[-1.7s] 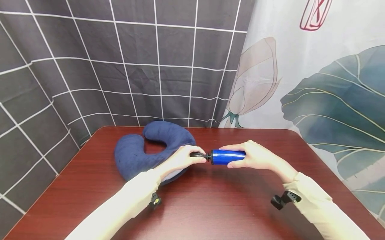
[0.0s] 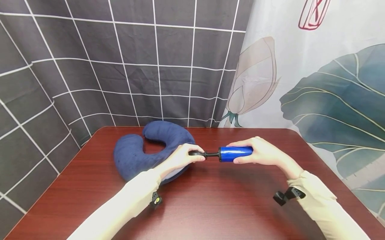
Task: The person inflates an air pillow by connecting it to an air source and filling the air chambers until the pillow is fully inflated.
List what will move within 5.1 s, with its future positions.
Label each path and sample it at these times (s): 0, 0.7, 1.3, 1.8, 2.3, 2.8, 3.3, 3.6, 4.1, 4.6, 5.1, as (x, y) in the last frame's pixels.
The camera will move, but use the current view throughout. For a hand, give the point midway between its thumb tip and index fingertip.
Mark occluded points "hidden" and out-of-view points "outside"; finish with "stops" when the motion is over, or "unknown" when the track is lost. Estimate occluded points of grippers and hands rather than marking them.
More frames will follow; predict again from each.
blue hand air pump with black nozzle: (229, 155) (218, 156) (228, 157) (247, 158) (239, 157) (218, 156) (231, 158) (245, 157) (242, 157) (223, 154) (223, 156)
right hand: (234, 156) (221, 157) (233, 158) (255, 159) (245, 159) (221, 158) (238, 159) (254, 159) (249, 157) (226, 155) (229, 158)

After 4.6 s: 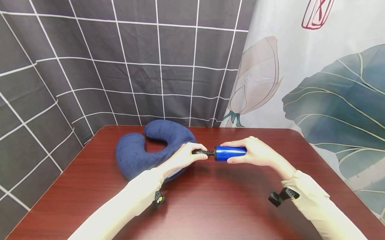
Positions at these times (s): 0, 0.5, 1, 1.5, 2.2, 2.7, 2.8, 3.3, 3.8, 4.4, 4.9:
blue hand air pump with black nozzle: (224, 154) (225, 156) (245, 157) (247, 155) (224, 155) (220, 154) (219, 154) (219, 155) (218, 155) (219, 156) (224, 158)
left hand: (210, 156) (211, 157) (210, 157) (211, 156) (210, 156) (210, 156) (210, 156) (206, 156) (195, 154) (179, 148) (183, 153)
right hand: (227, 155) (230, 158) (255, 158) (257, 156) (228, 155) (223, 156) (223, 156) (218, 156) (215, 157) (214, 158) (218, 161)

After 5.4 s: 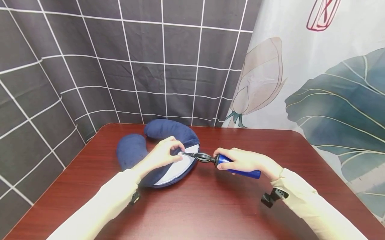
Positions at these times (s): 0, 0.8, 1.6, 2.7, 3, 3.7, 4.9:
blue hand air pump with black nozzle: (226, 163) (225, 157) (228, 164) (261, 150) (266, 151) (268, 152) (270, 155)
right hand: (218, 164) (219, 159) (221, 166) (256, 149) (261, 149) (263, 150) (244, 142)

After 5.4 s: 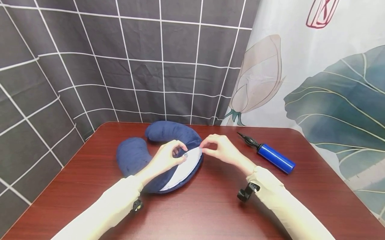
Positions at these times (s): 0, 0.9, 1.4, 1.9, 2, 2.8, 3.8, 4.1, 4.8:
right hand: (204, 149) (191, 155) (190, 156) (189, 157) (189, 158) (186, 158) (193, 153) (198, 148) (205, 155)

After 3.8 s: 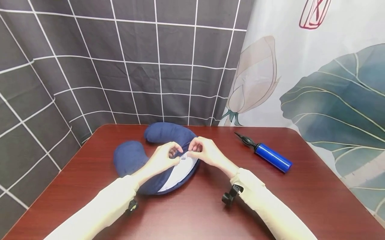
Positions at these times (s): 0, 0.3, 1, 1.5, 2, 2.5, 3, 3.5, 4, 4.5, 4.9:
left hand: (183, 156) (184, 155) (188, 156) (185, 158) (186, 159) (186, 168) (190, 169) (188, 170) (188, 169) (189, 171) (178, 177)
right hand: (191, 153) (195, 149) (202, 156) (201, 161) (199, 161) (207, 151) (205, 152) (207, 152) (205, 159) stops

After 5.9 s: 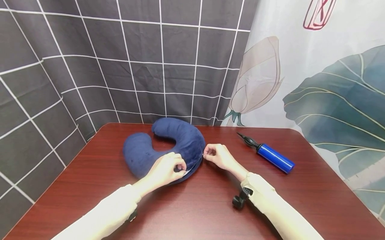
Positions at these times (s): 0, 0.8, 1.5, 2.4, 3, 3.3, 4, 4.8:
left hand: (186, 172) (186, 171) (189, 169) (179, 175) (180, 175) (181, 174) (190, 167) (177, 172)
right hand: (207, 157) (201, 165) (203, 161) (202, 162) (196, 171) (196, 169) (201, 160) (201, 160)

